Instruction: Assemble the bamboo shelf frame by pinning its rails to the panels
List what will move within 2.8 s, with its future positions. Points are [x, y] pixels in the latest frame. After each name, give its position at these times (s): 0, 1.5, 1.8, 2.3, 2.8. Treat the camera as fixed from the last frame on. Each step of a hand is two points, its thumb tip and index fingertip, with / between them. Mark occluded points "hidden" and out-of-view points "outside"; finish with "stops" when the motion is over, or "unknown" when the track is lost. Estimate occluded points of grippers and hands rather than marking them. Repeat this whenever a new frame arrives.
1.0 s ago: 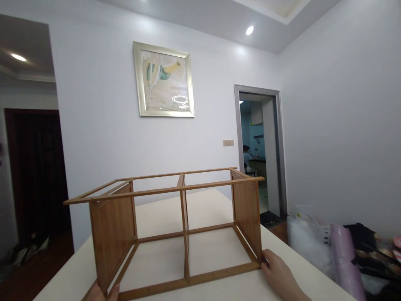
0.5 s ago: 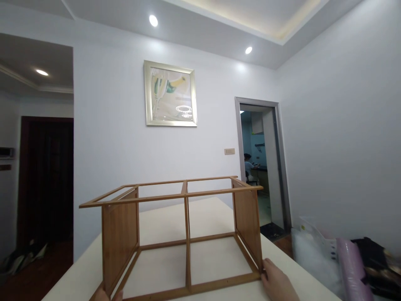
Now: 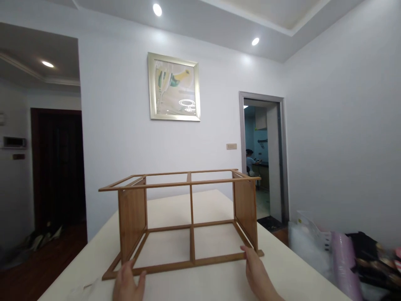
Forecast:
small clear plastic bag: [91, 289] hidden outside outside outside
right hand: [247, 256]/[240, 246] outside/[156, 292] [156, 299]/outside outside outside

